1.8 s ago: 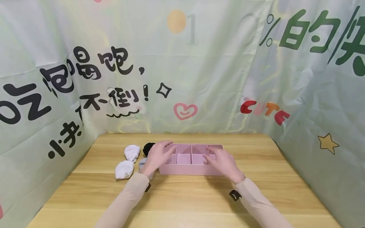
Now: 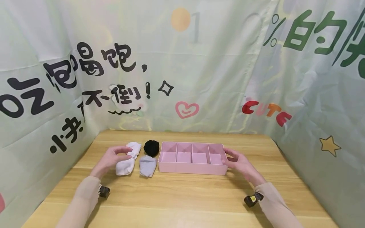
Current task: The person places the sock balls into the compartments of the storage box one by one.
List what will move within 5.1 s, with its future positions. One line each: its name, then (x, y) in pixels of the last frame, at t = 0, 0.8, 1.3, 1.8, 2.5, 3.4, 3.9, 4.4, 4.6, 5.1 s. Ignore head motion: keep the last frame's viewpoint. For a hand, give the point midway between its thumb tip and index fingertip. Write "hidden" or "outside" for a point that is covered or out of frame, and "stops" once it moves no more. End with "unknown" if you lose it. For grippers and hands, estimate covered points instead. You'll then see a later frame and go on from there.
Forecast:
white sock ball: (125, 167) (126, 167) (128, 161) (137, 151) (155, 145) (169, 151) (169, 152) stops
left hand: (133, 154) (130, 163) (131, 156) (140, 147) (157, 141) (172, 146) (172, 148) (172, 149) stops

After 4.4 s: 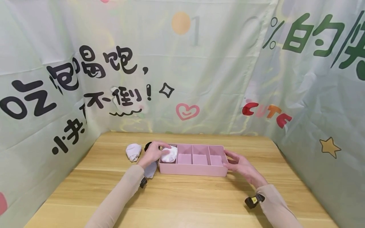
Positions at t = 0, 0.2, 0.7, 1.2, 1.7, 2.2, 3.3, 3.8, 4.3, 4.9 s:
gray sock ball: (151, 170) (151, 170) (151, 170) (151, 170) (151, 170) (151, 170) (149, 169) (148, 166) (148, 156) (154, 147)
left hand: (173, 151) (173, 151) (173, 152) (171, 151) (164, 149) (155, 156) (152, 168) (150, 162) (149, 152) (153, 143)

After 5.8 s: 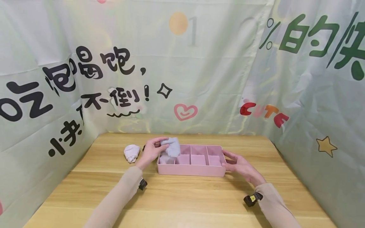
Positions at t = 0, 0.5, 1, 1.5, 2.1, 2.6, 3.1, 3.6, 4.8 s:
gray sock ball: (172, 148) (179, 151) (183, 154) stops
left hand: (171, 143) (180, 145) (185, 148) (185, 148) (179, 146) (171, 145) (158, 145) (146, 147) (134, 148)

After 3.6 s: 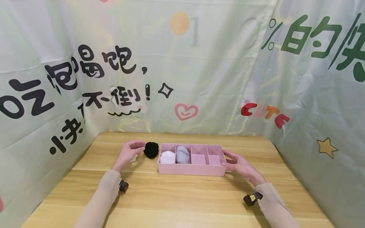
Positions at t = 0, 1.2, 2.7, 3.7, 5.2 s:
white sock ball: (133, 156) (133, 152) (134, 151) (143, 143) (167, 144)
left hand: (147, 146) (135, 147) (136, 146) (144, 138) (173, 142)

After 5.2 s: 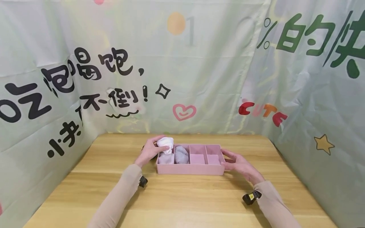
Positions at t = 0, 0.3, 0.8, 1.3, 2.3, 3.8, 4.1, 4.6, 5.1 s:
white sock ball: (165, 145) (171, 147) (180, 147) (188, 150) (197, 154) stops
left hand: (171, 142) (176, 145) (184, 145) (191, 148) (201, 152) (180, 147) (175, 146) (164, 143) (154, 142)

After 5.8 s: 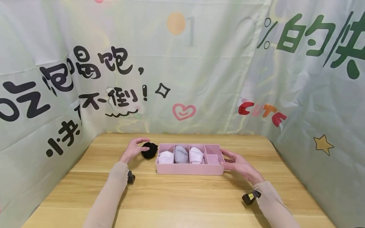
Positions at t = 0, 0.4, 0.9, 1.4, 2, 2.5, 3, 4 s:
black sock ball: (149, 151) (149, 151) (148, 152) (149, 147) (150, 141) (155, 137) (161, 138) (175, 141)
left hand: (152, 145) (155, 147) (154, 150) (154, 143) (153, 136) (158, 133) (163, 133) (177, 135)

